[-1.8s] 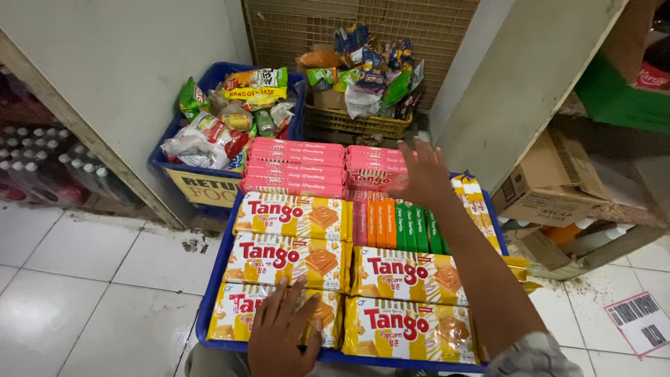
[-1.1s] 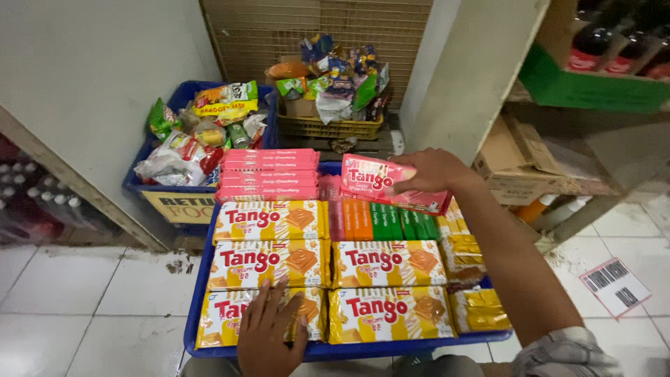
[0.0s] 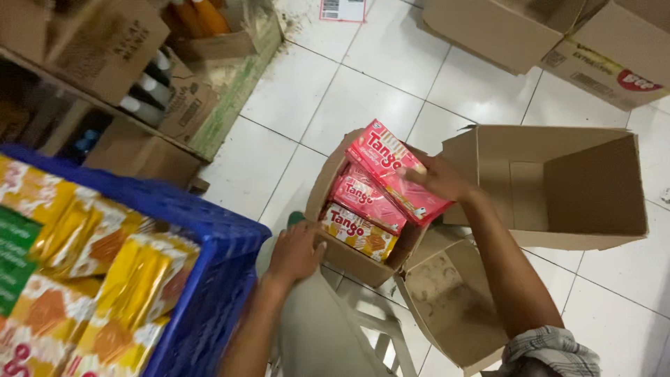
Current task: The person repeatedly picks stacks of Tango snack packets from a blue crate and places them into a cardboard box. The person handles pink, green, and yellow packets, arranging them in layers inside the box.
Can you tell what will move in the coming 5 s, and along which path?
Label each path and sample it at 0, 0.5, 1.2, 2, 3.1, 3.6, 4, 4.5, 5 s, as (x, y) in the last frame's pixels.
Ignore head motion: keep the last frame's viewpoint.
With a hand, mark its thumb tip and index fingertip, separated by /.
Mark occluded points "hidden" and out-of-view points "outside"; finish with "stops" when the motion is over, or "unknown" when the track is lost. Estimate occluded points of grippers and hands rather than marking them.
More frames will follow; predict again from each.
stack of pink Tango packets: (400, 171) (389, 172) (378, 176) (376, 176) (370, 178) (368, 177) (368, 177) (373, 179) (373, 179)
left hand: (323, 248)/(321, 232) (324, 229)/(315, 208) stops
right hand: (399, 179)/(397, 157) (393, 175)/(391, 160) (381, 178)/(374, 165) (381, 191)/(384, 165) (364, 181)/(368, 165) (372, 178)/(373, 163) (375, 184)/(378, 171) (408, 181)/(413, 177) (413, 190)/(400, 191)

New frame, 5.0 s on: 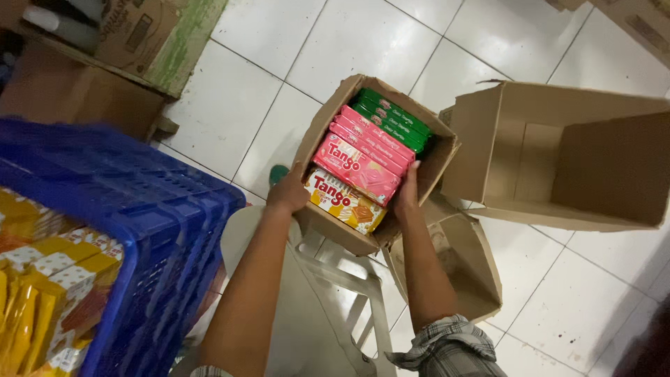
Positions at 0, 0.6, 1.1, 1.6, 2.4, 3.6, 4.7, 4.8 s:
left hand: (306, 196)/(300, 167) (306, 192)/(302, 167) (305, 192)/(301, 168) (267, 241)/(271, 221) outside outside outside outside
right hand: (420, 159)/(403, 155) (408, 180)/(382, 179) (411, 168)/(413, 160) (381, 189)/(399, 171) outside outside outside outside

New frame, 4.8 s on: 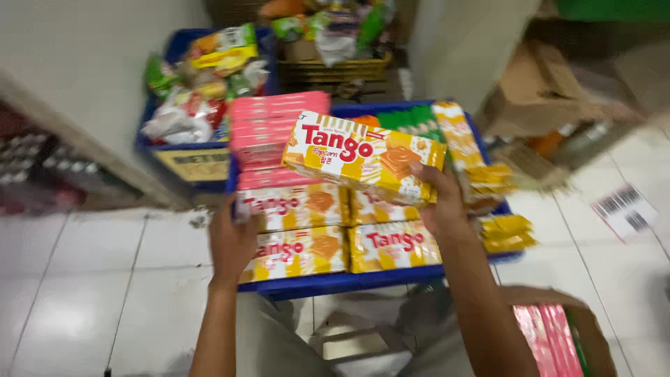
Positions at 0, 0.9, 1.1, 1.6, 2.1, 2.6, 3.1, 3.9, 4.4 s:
stack of yellow Tango packets: (364, 156) (599, 364) (616, 373) (603, 352) (594, 340) stops
left hand: (258, 218)/(240, 197) (524, 328)/(525, 316) (513, 317)/(515, 299) (495, 309)/(510, 297) (497, 309)/(512, 298) (498, 310)/(512, 299) (494, 312)/(508, 298) stops
right hand: (411, 170)/(416, 159) outside outside outside (580, 355)/(612, 345) (580, 335)/(605, 327) outside outside/(563, 367) outside/(543, 376)

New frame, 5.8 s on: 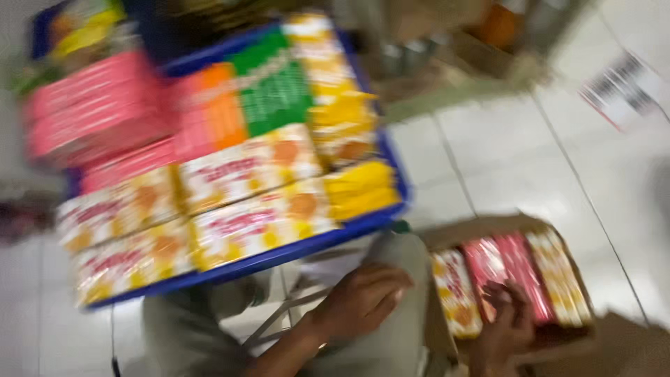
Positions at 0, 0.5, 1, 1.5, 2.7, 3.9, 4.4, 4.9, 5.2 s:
stack of yellow Tango packets: (120, 207) (120, 207) (114, 210) (121, 209) (80, 186) (551, 359) (547, 351) (544, 349) (525, 330)
left hand: (400, 296)/(415, 292) (74, 263)/(66, 252) (38, 255)/(52, 233) (49, 257)/(62, 236) (59, 260)/(52, 246) (449, 281)/(458, 265) (441, 279)/(447, 262) (442, 276)/(443, 257) (441, 269)/(443, 255)
right hand: (505, 306)/(510, 294) (192, 173)/(188, 142) (111, 237)/(144, 184) (126, 234)/(149, 198) (52, 209)/(69, 153) (553, 366)/(553, 366) (537, 341)/(589, 376) (528, 335)/(581, 367) (514, 331)/(557, 343)

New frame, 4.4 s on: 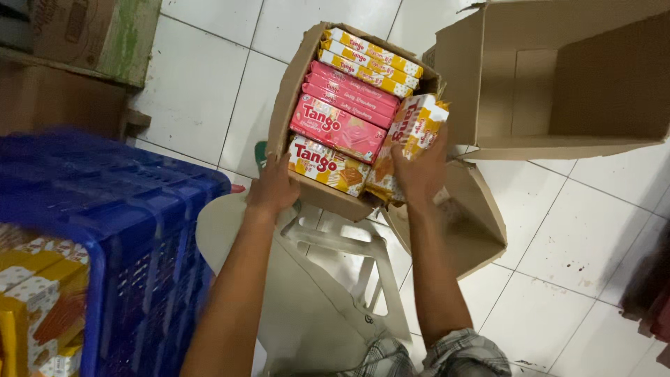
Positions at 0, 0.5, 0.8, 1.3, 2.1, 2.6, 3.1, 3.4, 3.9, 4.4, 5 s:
stack of yellow Tango packets: (406, 147) (405, 145) (375, 155) (326, 171) (324, 168) (331, 169) (333, 169) (331, 169) (330, 170) (332, 173) (322, 181)
left hand: (295, 185)/(289, 161) (293, 182)/(283, 162) (287, 179)/(282, 160) (288, 154)/(283, 154) (299, 165)/(282, 141) (306, 166)/(287, 137) (305, 165)/(282, 146) (303, 165)/(283, 151) (299, 165)/(283, 154) (295, 163)/(281, 158) outside
right hand: (393, 149)/(445, 130) (388, 147)/(437, 127) (368, 167)/(404, 135) (334, 173)/(326, 156) (363, 166)/(373, 151) (358, 180)/(386, 164) (355, 176)/(386, 167) (357, 175)/(382, 167) (356, 175)/(381, 167) (364, 176)/(390, 167) (245, 217)/(233, 215)

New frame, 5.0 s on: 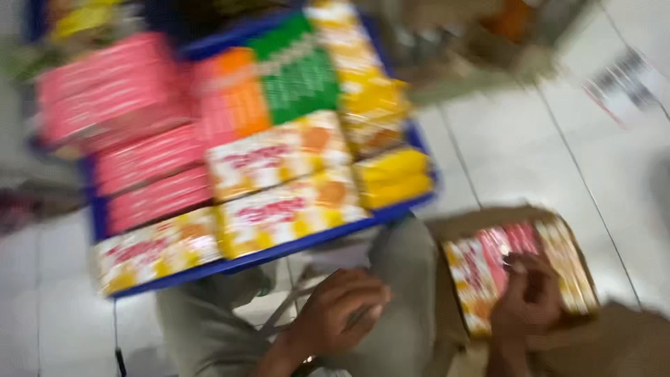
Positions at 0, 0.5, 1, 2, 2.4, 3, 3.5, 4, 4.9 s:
stack of pink Tango packets: (113, 110) (113, 110) (125, 105) (109, 145) (333, 223) (595, 317) (559, 285) (527, 276) (536, 277)
left hand: (379, 310)/(387, 301) (94, 207)/(73, 193) (113, 184)/(123, 182) (112, 185)/(119, 184) (88, 210)/(79, 193) (470, 288)/(469, 282) (456, 253)/(463, 236) (466, 250)/(470, 240) (514, 259)/(511, 243)
right hand: (521, 269)/(523, 263) (202, 161)/(187, 107) (184, 137)/(154, 92) (120, 155)/(108, 110) (360, 219)/(335, 176) (620, 345)/(602, 319) (558, 304)/(558, 284) (530, 290)/(537, 273) (545, 296)/(555, 294)

